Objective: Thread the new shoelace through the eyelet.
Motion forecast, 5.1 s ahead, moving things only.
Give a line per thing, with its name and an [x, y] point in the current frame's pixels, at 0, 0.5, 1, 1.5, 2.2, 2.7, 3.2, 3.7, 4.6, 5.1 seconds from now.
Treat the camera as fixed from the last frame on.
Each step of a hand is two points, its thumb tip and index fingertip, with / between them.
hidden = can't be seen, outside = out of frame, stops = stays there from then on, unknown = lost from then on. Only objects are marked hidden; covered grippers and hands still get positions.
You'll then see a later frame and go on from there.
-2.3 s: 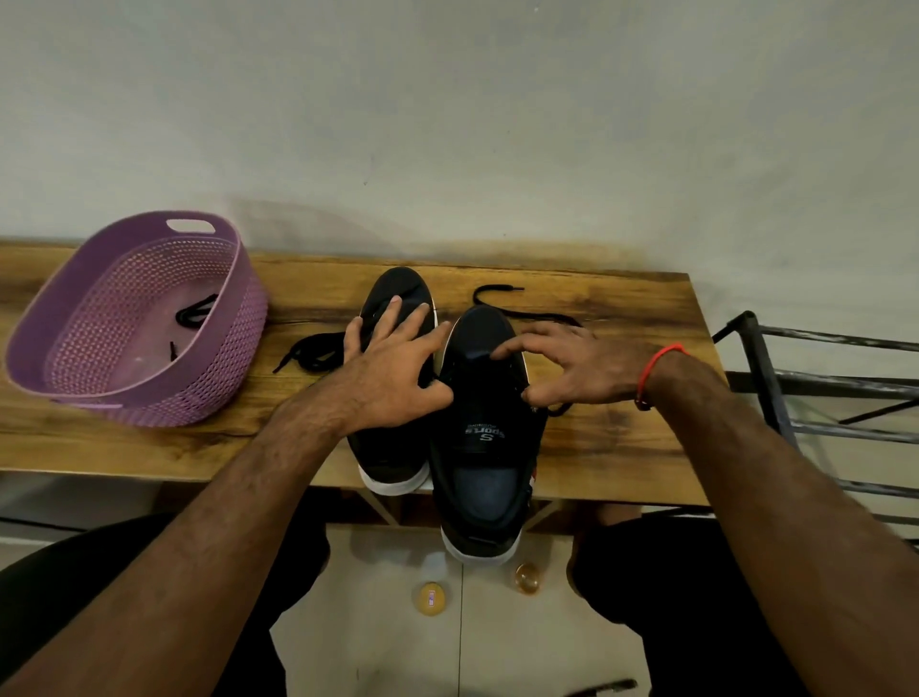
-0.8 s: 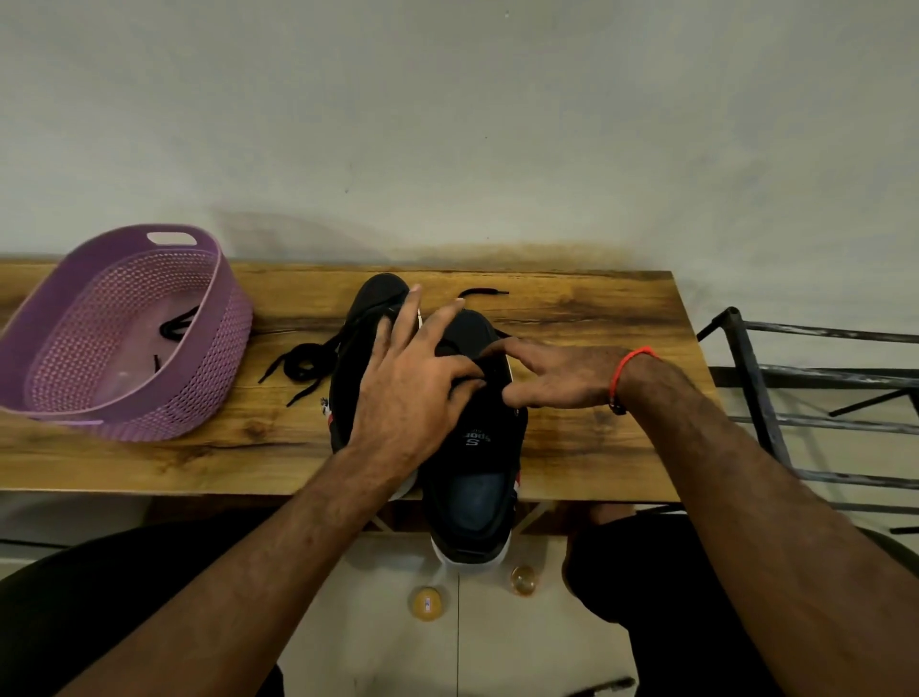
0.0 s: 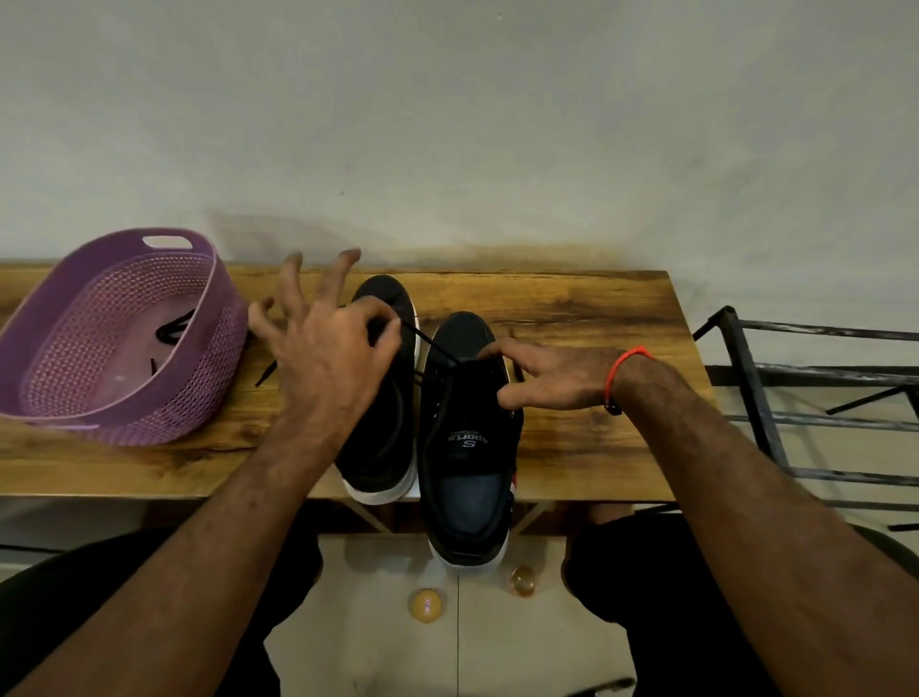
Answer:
black shoelace: [431, 345] [476, 372] [413, 349] [468, 375] [444, 375] [463, 370] [449, 374] [508, 366] [460, 373] [450, 377]
left hand: [400, 328]/[388, 321] [483, 405]/[479, 385] [355, 310]/[340, 304] [465, 379]/[457, 369] [449, 390]/[410, 298] [432, 382]/[411, 309] [435, 385]/[412, 309] stops
right hand: [494, 396]/[480, 350] [491, 396]/[481, 347] [492, 398]/[478, 353] [494, 397]/[480, 352] [444, 392]/[450, 371] [469, 378]/[477, 371] [443, 388]/[447, 378] [546, 347]/[557, 341] [463, 390]/[469, 383] [449, 392]/[451, 379]

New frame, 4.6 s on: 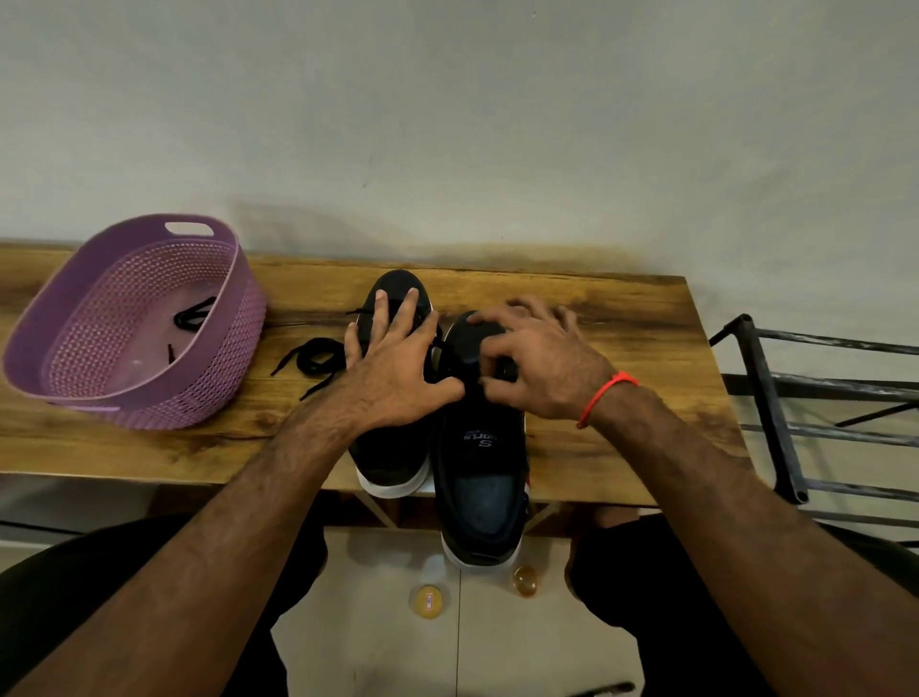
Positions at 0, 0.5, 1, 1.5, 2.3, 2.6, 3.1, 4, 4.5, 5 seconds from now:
black shoelace: [480, 371] [468, 374] [561, 374] [494, 374] [501, 375] [451, 350] [498, 377] [487, 348] [491, 355] [495, 365]
left hand: [457, 384]/[434, 306] [456, 384]/[435, 306] [456, 381]/[454, 310] [488, 382]/[491, 362] [500, 391]/[495, 367] [410, 316]/[399, 319] [498, 396]/[497, 378] [477, 360]/[474, 331] [485, 366]/[477, 360] [490, 376]/[490, 354]
right hand: [482, 388]/[488, 381] [468, 389]/[470, 377] [563, 320]/[586, 301] [485, 393]/[485, 357] [504, 383]/[491, 355] [506, 386]/[493, 354] stops

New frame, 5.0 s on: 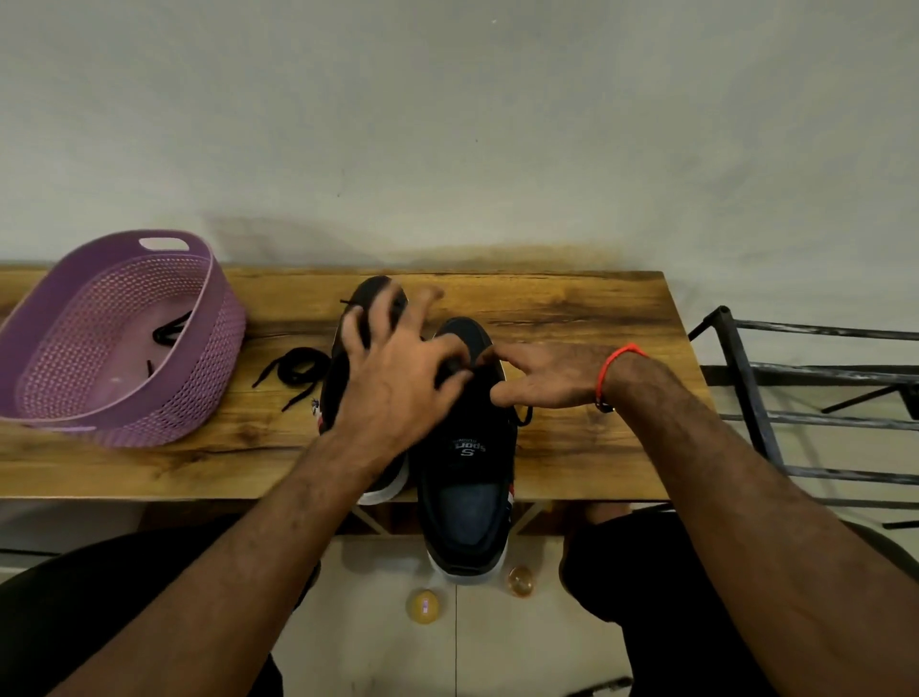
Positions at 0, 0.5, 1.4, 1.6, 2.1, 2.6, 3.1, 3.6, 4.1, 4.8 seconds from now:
black shoelace: [471, 366] [419, 349] [420, 345] [410, 344] [435, 363] [480, 366] [477, 357] stops
left hand: [465, 377]/[465, 356] [382, 322]/[371, 319] [394, 328]/[381, 322] [359, 313]/[351, 291] [447, 375]/[425, 311] [429, 376]/[407, 301] [432, 375]/[409, 303] [434, 374]/[411, 305] stops
right hand: [487, 388]/[475, 358] [485, 392]/[474, 362] [487, 393]/[472, 361] [487, 392]/[472, 360] [451, 380]/[452, 363] [521, 350]/[527, 350] [527, 331]/[541, 324] [499, 339]/[508, 336] [482, 350]/[490, 345] [482, 356]/[489, 342]

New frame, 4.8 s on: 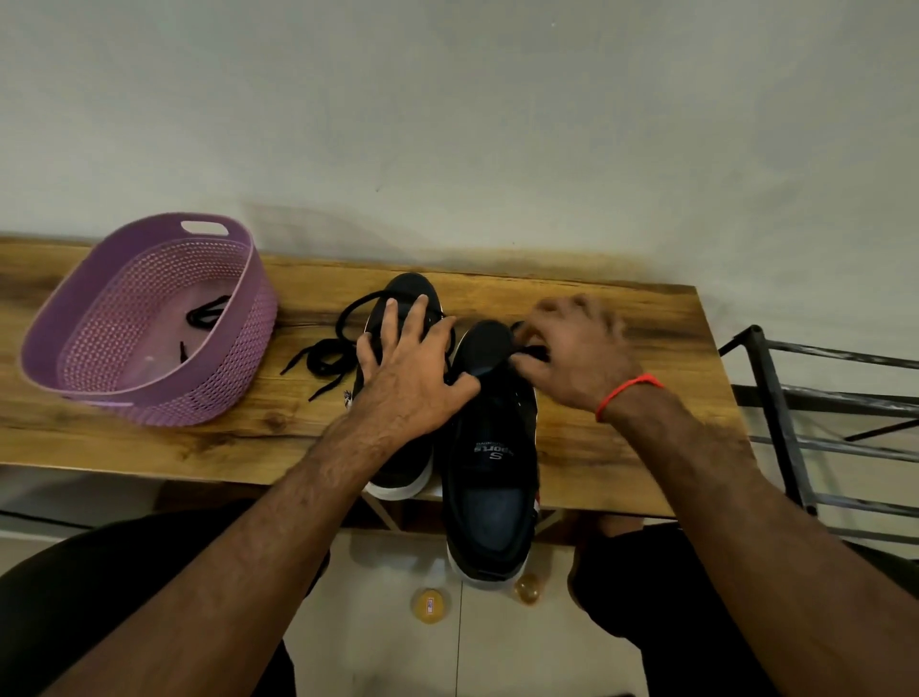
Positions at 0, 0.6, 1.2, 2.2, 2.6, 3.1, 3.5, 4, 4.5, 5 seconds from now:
black shoelace: [505, 359] [496, 368] [497, 372] [489, 362] [466, 360] [480, 357] [524, 351] [492, 357] [484, 367] [480, 361]
right hand: [514, 360]/[521, 347] [490, 364]/[497, 322] [495, 378]/[499, 364] [492, 366]/[499, 354] [460, 373]/[462, 362] [482, 365]/[481, 335] [537, 310]/[544, 309] [491, 359]/[492, 354] [487, 365]/[490, 357] [476, 368]/[478, 356]

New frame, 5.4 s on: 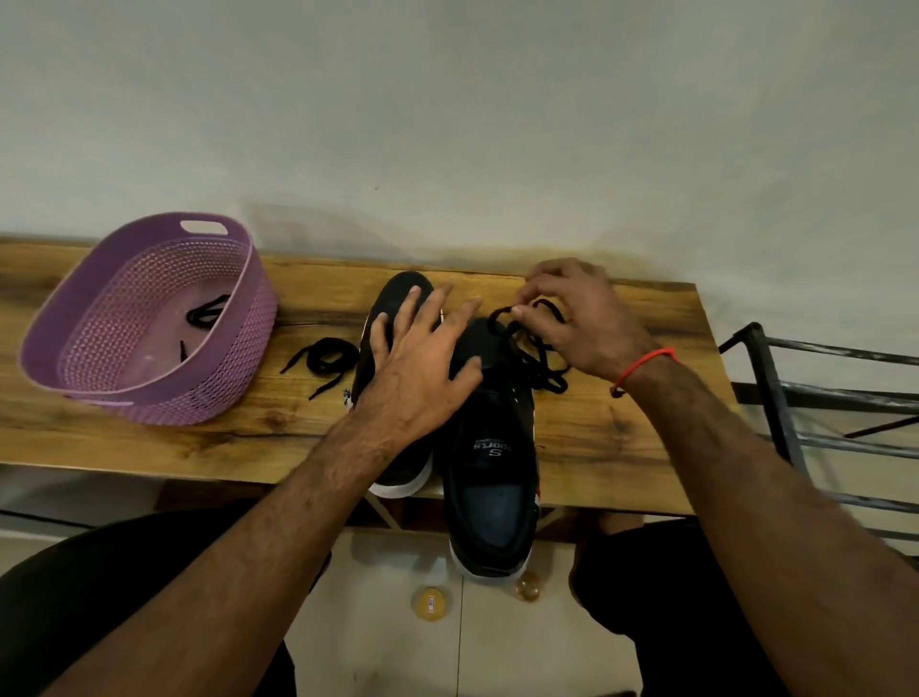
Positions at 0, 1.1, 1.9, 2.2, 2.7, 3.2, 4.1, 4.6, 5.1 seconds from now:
black shoelace: [528, 345] [541, 339] [499, 320] [498, 318] [524, 330] [498, 331] [511, 328] [482, 324] [484, 294]
black sneaker with white sole: [488, 448] [500, 444] [505, 447] [504, 448] [508, 447] [523, 445] stops
left hand: [477, 358]/[474, 292] [528, 357]/[520, 348] [472, 293]/[460, 285] [482, 295]/[470, 269] [511, 343]/[504, 329] [500, 347]/[507, 294] [513, 326]/[507, 316] [518, 319]/[526, 324] [483, 264]/[472, 260]
right hand: [513, 311]/[513, 309] [539, 386]/[552, 355] [541, 394]/[554, 358] [532, 388]/[537, 330] [540, 394]/[547, 299] [545, 385]/[556, 297] [511, 331]/[508, 279] [516, 276]/[542, 246] [480, 308]/[472, 326]

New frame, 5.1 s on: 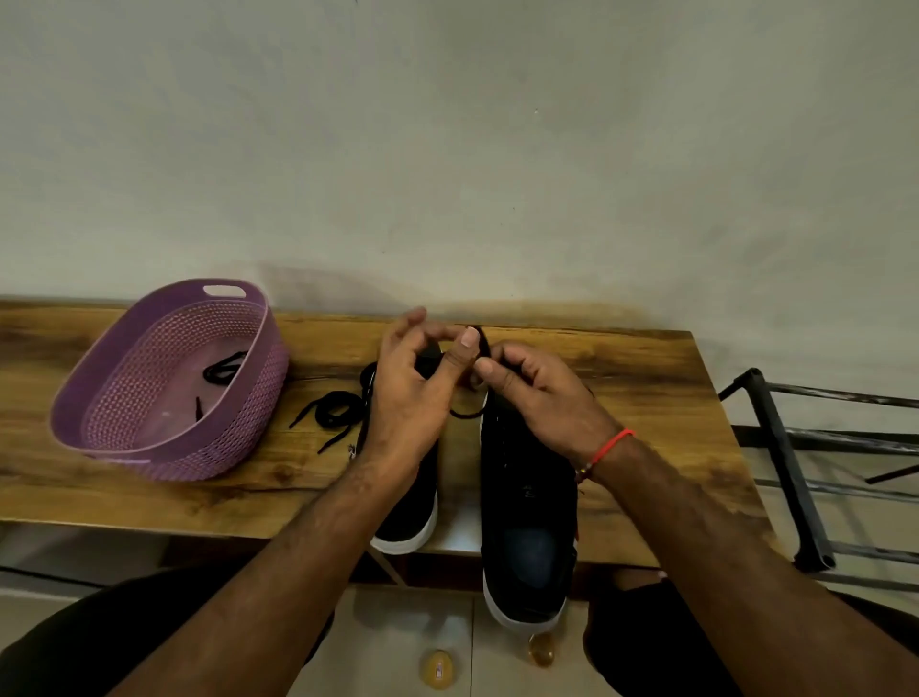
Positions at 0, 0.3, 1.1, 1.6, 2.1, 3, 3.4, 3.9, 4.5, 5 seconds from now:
black shoelace: [478, 352] [504, 360] [444, 358] [466, 342] [490, 373] [447, 354] [489, 392] [482, 409] [459, 350] [449, 338]
left hand: [476, 326]/[467, 320] [502, 363]/[509, 340] [423, 340]/[430, 268] [452, 350]/[498, 288] [472, 323]/[535, 357] [436, 303]/[485, 312] [465, 327]/[522, 413] [477, 344]/[520, 413] [440, 307]/[495, 329] [406, 296]/[471, 300]
right hand: [476, 365]/[469, 382] [507, 355]/[508, 389] [491, 411]/[487, 429] [509, 377]/[513, 406] [521, 327]/[523, 366] [480, 389]/[472, 405] [554, 290]/[556, 337] [499, 350]/[511, 377] [479, 428]/[490, 456] [470, 443]/[493, 466]

